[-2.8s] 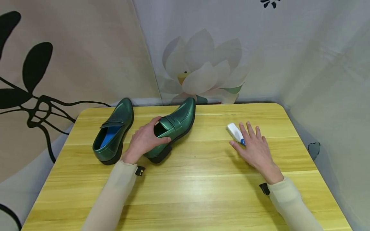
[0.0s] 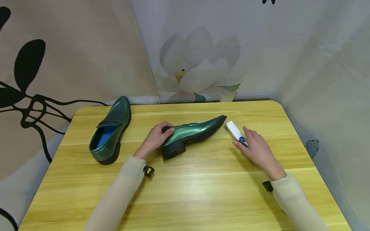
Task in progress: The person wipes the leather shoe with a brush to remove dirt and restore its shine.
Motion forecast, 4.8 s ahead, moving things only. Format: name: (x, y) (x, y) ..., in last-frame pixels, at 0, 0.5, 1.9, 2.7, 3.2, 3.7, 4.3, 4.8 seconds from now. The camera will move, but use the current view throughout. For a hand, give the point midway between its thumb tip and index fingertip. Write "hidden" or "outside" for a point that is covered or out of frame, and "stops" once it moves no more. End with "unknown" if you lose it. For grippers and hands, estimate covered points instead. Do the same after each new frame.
green leather loafer: (193, 133) (193, 133) (210, 131) (210, 131) (204, 131) (202, 132) (202, 129) (201, 129)
white brush with blue handle: (238, 134) (238, 135) (237, 125) (234, 126) (228, 127) (217, 131) (199, 145) (224, 132)
left hand: (171, 128) (175, 127) (197, 127) (197, 126) (192, 129) (191, 128) (188, 124) (187, 123)
right hand: (236, 134) (239, 139) (236, 129) (233, 129) (228, 132) (216, 136) (201, 148) (222, 137)

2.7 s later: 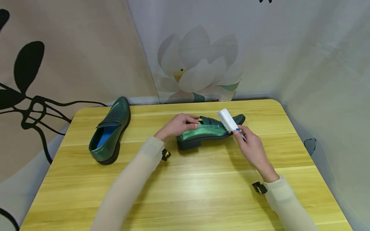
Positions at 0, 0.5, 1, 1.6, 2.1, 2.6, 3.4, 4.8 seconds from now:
green leather loafer: (209, 130) (203, 131) (201, 132) (201, 128) (200, 129) (200, 127) (196, 126) (195, 128)
white brush with blue handle: (232, 124) (226, 126) (215, 131) (199, 144) (223, 131) (200, 147) (199, 147) (203, 130)
left hand: (196, 125) (191, 128) (190, 127) (186, 123) (186, 123) (185, 122) (182, 121) (178, 124)
right hand: (232, 128) (226, 131) (215, 136) (199, 147) (221, 136) (201, 148) (200, 148) (202, 135)

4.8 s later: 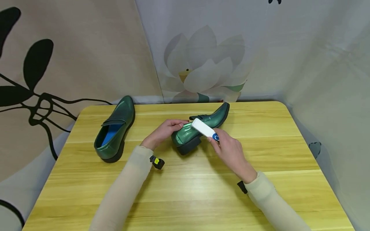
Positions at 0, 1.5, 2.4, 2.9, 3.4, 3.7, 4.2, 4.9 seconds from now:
green leather loafer: (199, 128) (200, 128) (200, 127) (205, 129) (206, 128) (205, 128) (206, 129) (207, 135)
white brush with blue handle: (208, 131) (214, 127) (220, 128) (222, 135) (208, 148) (227, 139) (240, 132) (216, 137)
left hand: (183, 124) (184, 122) (185, 123) (190, 125) (191, 125) (190, 125) (191, 125) (195, 129)
right hand: (206, 135) (212, 130) (218, 132) (221, 137) (207, 149) (225, 142) (237, 134) (215, 137)

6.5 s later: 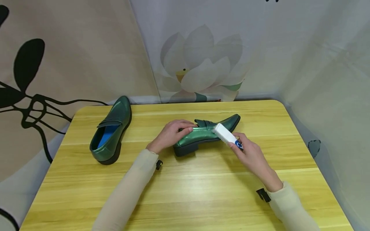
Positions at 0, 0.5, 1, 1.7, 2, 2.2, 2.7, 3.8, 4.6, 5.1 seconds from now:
white brush with blue handle: (229, 137) (240, 126) (246, 116) (237, 129) (244, 120) (247, 117) (241, 126) (244, 123) (243, 127) (242, 128)
right hand: (228, 139) (238, 128) (244, 117) (236, 130) (243, 121) (246, 118) (240, 127) (244, 124) (243, 128) (241, 131)

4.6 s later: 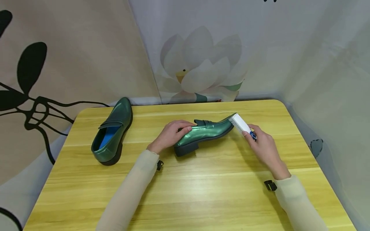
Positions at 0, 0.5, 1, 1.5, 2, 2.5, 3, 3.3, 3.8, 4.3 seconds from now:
white brush with blue handle: (243, 127) (242, 128) (235, 138) (245, 124) (247, 121) (237, 136) (249, 119) (247, 121) (239, 131) (242, 125)
right hand: (243, 128) (241, 131) (233, 139) (243, 126) (245, 124) (235, 138) (247, 122) (245, 123) (237, 135) (241, 127)

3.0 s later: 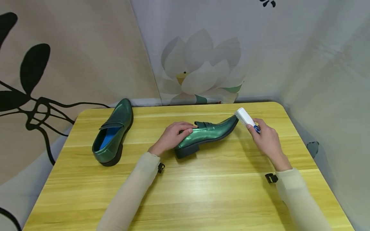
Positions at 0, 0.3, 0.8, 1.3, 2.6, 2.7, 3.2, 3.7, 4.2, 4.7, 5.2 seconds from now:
green leather loafer: (206, 133) (205, 133) (205, 134) (206, 134) (207, 135) (206, 135) (207, 135) (207, 135) (204, 130) (203, 127) (203, 125)
white brush with blue handle: (248, 121) (246, 122) (238, 133) (242, 126) (228, 133) (227, 133) (224, 133) (240, 127) (239, 121) (230, 122) (211, 135)
right hand: (246, 123) (245, 124) (237, 136) (241, 128) (227, 135) (227, 135) (224, 135) (239, 129) (237, 124) (228, 125) (209, 137)

